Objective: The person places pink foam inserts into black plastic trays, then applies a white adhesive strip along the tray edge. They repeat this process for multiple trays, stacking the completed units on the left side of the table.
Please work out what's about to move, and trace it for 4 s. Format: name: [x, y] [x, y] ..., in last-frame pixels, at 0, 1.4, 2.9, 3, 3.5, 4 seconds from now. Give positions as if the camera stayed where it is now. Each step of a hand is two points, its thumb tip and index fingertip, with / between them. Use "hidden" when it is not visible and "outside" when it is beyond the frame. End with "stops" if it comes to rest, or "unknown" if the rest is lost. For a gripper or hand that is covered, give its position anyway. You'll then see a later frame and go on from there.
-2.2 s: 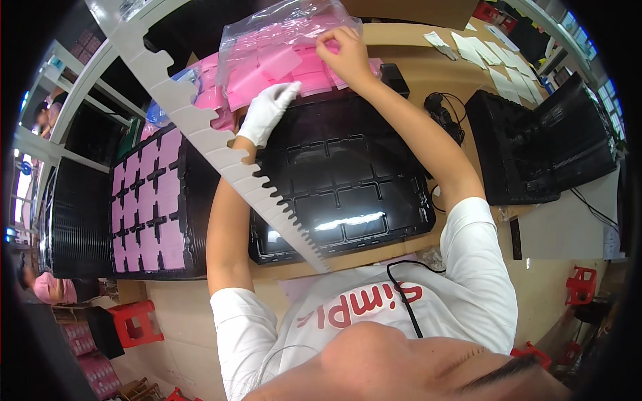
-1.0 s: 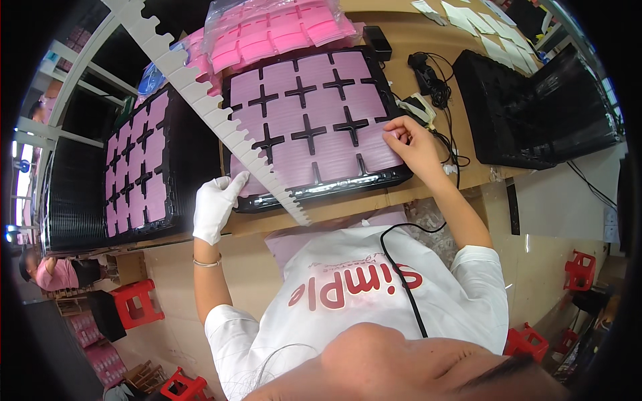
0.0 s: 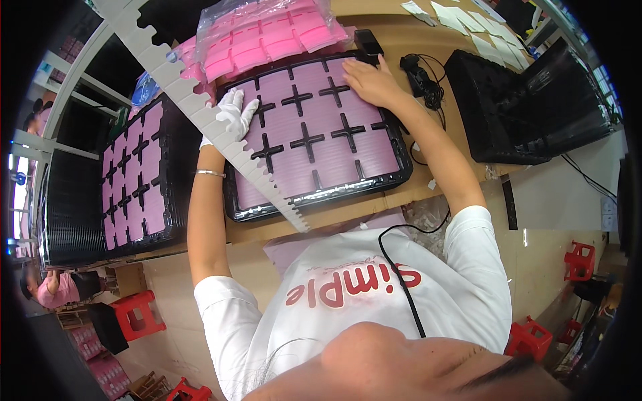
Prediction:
pink foam insert sheet: [307, 122] [126, 162] [128, 187] stops
black plastic tray: [311, 130] [135, 166] [132, 190] stops
white notched adhesive strip: [206, 120] [206, 120] [193, 167] [195, 168] [220, 149] [212, 150]
small white adhesive tab: hidden hidden hidden hidden [282, 220] [244, 97]
left hand: [254, 110]/[240, 95] [78, 238]/[75, 232] [226, 191]/[228, 178] [274, 211]/[274, 194] [238, 188]/[240, 189] [238, 186]/[240, 189]
right hand: [347, 78]/[346, 66] [440, 142]/[428, 109] [293, 223]/[295, 217] [289, 221]/[293, 216] [295, 225]/[292, 222] [241, 96]/[244, 91]

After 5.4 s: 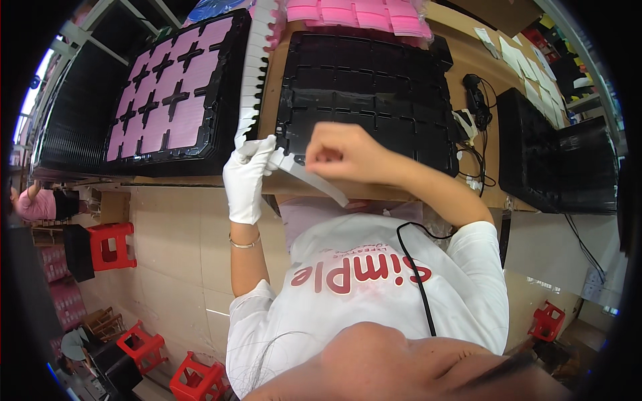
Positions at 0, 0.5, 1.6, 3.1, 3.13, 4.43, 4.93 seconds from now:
white notched adhesive strip: [251, 95] [252, 94] [283, 71] [352, 81] [346, 80] [270, 54] [270, 54]
small white adhesive tab: [300, 160] [303, 140] hidden hidden hidden hidden hidden
left hand: [271, 141]/[272, 143] [281, 148]/[282, 152] [315, 128]/[314, 133] [381, 142]/[378, 141] [380, 141]/[376, 140] [276, 175]/[257, 162] [349, 44]/[343, 30]
right hand: [313, 170]/[315, 164] [305, 135]/[310, 130] [388, 105]/[389, 101] [398, 177]/[400, 173] [405, 174]/[408, 170] [482, 254]/[484, 254] [414, 33]/[411, 24]

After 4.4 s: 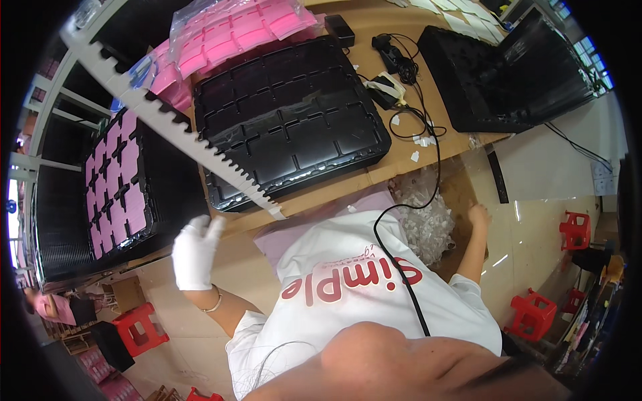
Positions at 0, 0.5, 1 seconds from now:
left hand: [223, 220]/[206, 215] [241, 71]/[232, 62] [260, 68]/[254, 53]
right hand: [476, 202]/[479, 200] [291, 29]/[285, 23] [250, 27]/[253, 23]

